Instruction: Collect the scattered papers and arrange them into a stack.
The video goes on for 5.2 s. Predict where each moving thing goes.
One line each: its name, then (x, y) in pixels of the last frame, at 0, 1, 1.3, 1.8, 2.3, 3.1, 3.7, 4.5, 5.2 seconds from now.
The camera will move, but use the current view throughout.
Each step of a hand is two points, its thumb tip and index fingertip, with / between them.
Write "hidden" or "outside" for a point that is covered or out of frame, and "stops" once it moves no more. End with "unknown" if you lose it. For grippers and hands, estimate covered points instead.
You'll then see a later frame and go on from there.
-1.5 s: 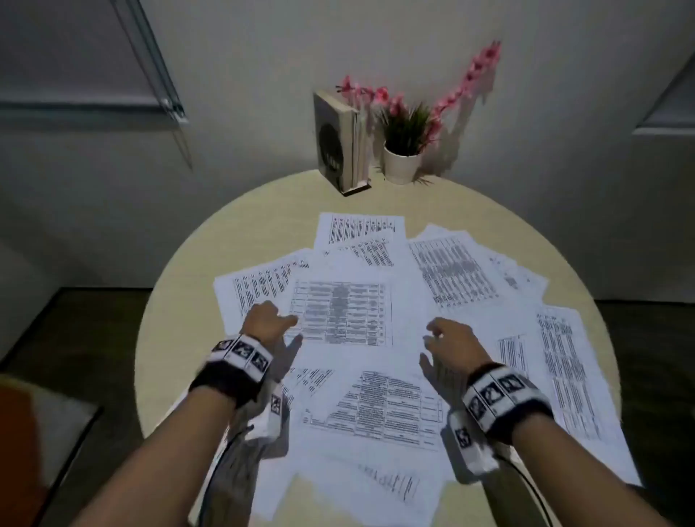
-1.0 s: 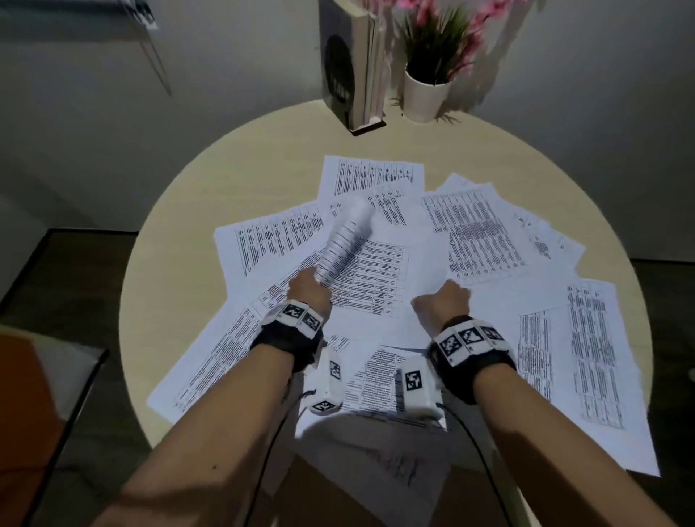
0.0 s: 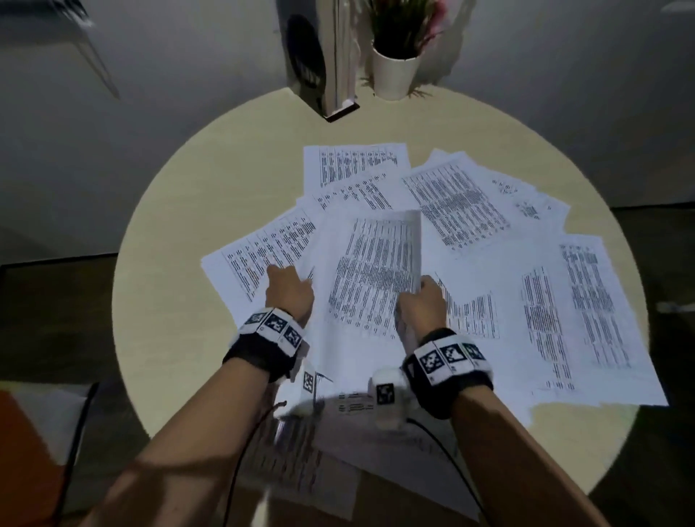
printed table sheet, top of a small sheaf: (369, 277) (344, 300) (310, 209) (324, 273) (379, 309) (318, 296) (264, 249) (465, 113) (313, 192)
left hand: (309, 276)/(292, 275) (282, 300)/(284, 296) (189, 243)/(191, 251) (281, 280)/(268, 263) (291, 362)/(227, 350) (282, 297)/(234, 326) (235, 259)/(215, 254) (291, 132)/(228, 23) (235, 226)/(219, 207)
right hand: (408, 296)/(407, 290) (395, 321)/(441, 307) (359, 247)/(389, 225) (358, 283)/(371, 268) (416, 288)/(427, 292) (356, 279)/(360, 283) (344, 276)/(368, 251) (495, 175)/(525, 110) (380, 253)/(385, 240)

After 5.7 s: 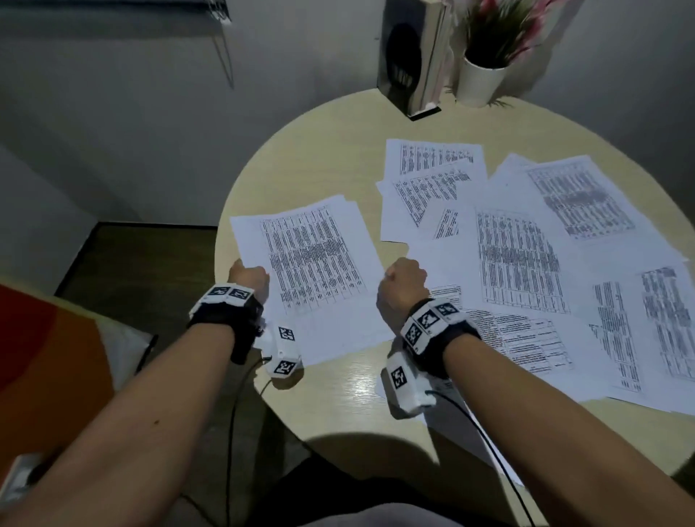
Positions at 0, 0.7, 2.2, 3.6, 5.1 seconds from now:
printed table sheet, top of a small sheaf: (312, 274) (328, 268) stops
printed table sheet, top of a thick sheaf: (519, 266) (519, 266) (546, 250) outside (599, 273)
left hand: (262, 272)/(251, 263) (476, 242)/(441, 247) (484, 221)/(463, 232) (573, 185)/(489, 201) (419, 265)/(396, 278)
right hand: (388, 280)/(386, 278) (586, 248)/(591, 252) (584, 214)/(628, 222) outside (630, 283)/(657, 285)

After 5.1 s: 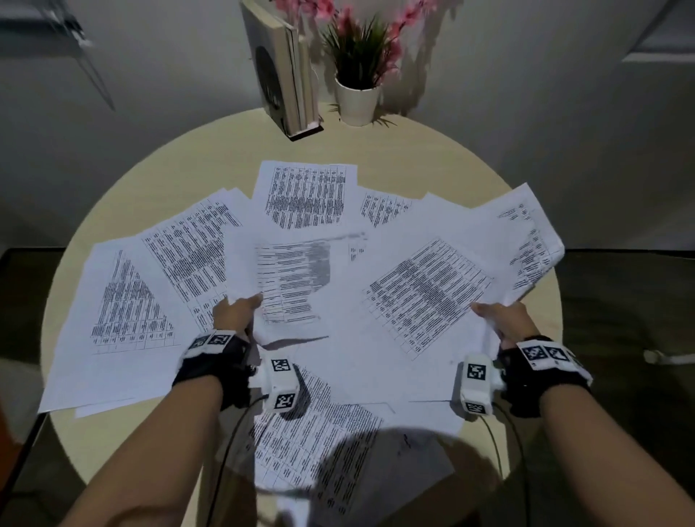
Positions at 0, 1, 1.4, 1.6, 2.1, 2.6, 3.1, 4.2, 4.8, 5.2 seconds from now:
printed table sheet, top of a thick sheaf: (424, 299) (379, 317) (371, 309) (387, 305) (379, 302) (376, 297) (387, 276) (397, 254) (386, 173) (363, 211)
left hand: (265, 296)/(251, 309) (326, 304)/(312, 299) (298, 304)/(273, 304) (329, 311)/(318, 318) (315, 315)/(312, 312) (309, 310)/(286, 298) (291, 304)/(277, 302) (331, 264)/(295, 261) (320, 204)/(287, 164) (278, 194)/(276, 211)
right hand: (473, 302)/(492, 304) (436, 305)/(466, 313) (512, 307)/(514, 325) (449, 331)/(443, 337) (440, 298)/(447, 321) (429, 330)/(469, 301) (437, 281)/(434, 287) (471, 243)/(487, 251) (493, 207)/(540, 175) (479, 212)/(472, 221)

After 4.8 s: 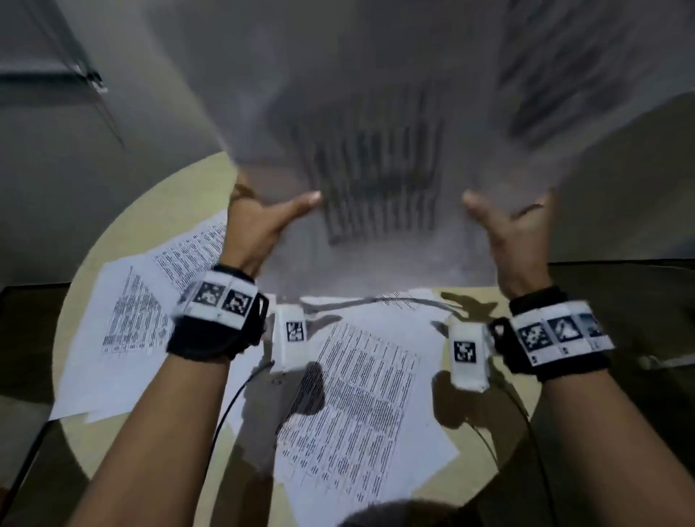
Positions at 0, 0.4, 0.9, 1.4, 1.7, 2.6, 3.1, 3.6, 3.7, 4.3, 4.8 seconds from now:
printed table sheet, top of a thick sheaf: (375, 168) (357, 205) (366, 312) (357, 316) (363, 323) (420, 184) (370, 239) (351, 224) (353, 229) (188, 287) (180, 321)
left hand: (321, 196)/(290, 168) (283, 194)/(282, 207) (293, 301)/(299, 324) (310, 347)/(293, 341) (304, 325)/(311, 333) (362, 239)/(360, 242) (324, 232)/(303, 216) (299, 220)/(283, 210) (308, 255)/(297, 243) (94, 283)/(96, 281) (165, 291)/(130, 271)
right hand: (464, 190)/(501, 165) (456, 202)/(452, 212) (446, 274)/(451, 284) (445, 361)/(448, 351) (484, 311)/(499, 322) (493, 216)/(489, 193) (428, 246)/(463, 209) (405, 225)/(404, 217) (391, 245)/(401, 228) (230, 293)/(234, 274) (273, 272)/(286, 273)

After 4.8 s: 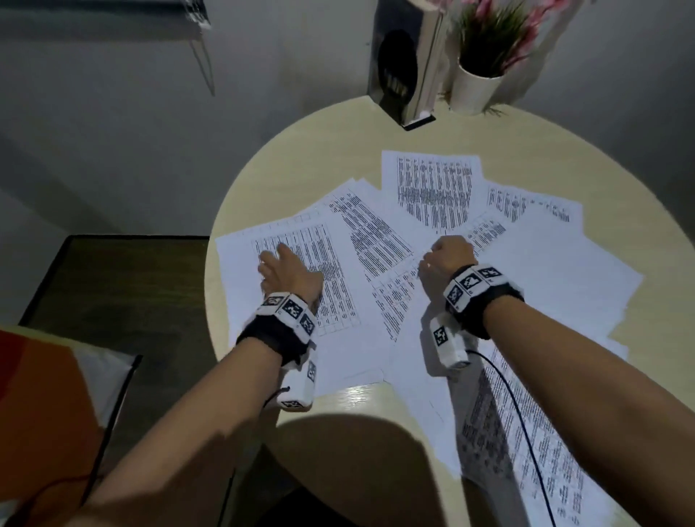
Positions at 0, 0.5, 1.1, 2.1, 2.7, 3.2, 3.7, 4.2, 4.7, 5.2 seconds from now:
printed table sheet, top of a thick sheaf: (304, 299) (286, 294) stops
printed table sheet: (371, 234) (363, 221) (471, 124) (543, 280) (497, 315) hidden hidden hidden hidden hidden
printed table sheet with blank back: (570, 277) (570, 277) (570, 277) (570, 277) (551, 229) (498, 307) (498, 341) (478, 325) (448, 290) (454, 311)
sheet with dense printed text: (532, 440) (532, 440) (532, 440) (532, 440) (532, 440) (532, 440) (532, 440) (543, 480) (558, 440) (547, 453)
left hand: (316, 274)/(273, 248) (359, 271)/(308, 240) (361, 271)/(332, 239) (411, 291)/(425, 309) (417, 283)/(428, 306) (432, 260)/(438, 274) (444, 305)/(434, 323) (441, 337)/(448, 345) (410, 305)/(415, 329) (430, 284)/(424, 298)
right hand: (423, 258)/(430, 259) (388, 249)/(408, 243) (520, 140)/(516, 133) (576, 299)/(584, 301) (611, 253)/(595, 252) (484, 358)/(464, 358) (574, 324)/(587, 336) (580, 349)/(594, 348) (608, 326)/(627, 348) (586, 343)/(598, 345)

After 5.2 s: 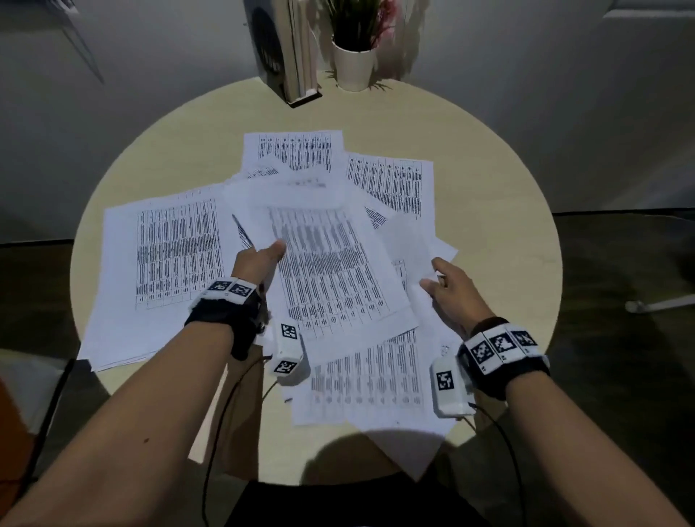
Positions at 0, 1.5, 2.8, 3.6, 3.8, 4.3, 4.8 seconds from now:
printed table sheet with blank back: (324, 269) (385, 133) (426, 185) (352, 278) (367, 283) (359, 298) (370, 272)
left hand: (280, 241)/(282, 256) (299, 136)/(288, 122) (292, 285)/(268, 275) (296, 263)/(297, 267) (326, 281)/(307, 297) (302, 259)/(286, 270) (307, 232)/(257, 258)
right hand: (422, 282)/(425, 280) (484, 170)/(489, 159) (501, 210)/(501, 202) (418, 258)/(457, 255) (412, 264)/(451, 249) (403, 240)/(424, 244) (418, 229)/(421, 228)

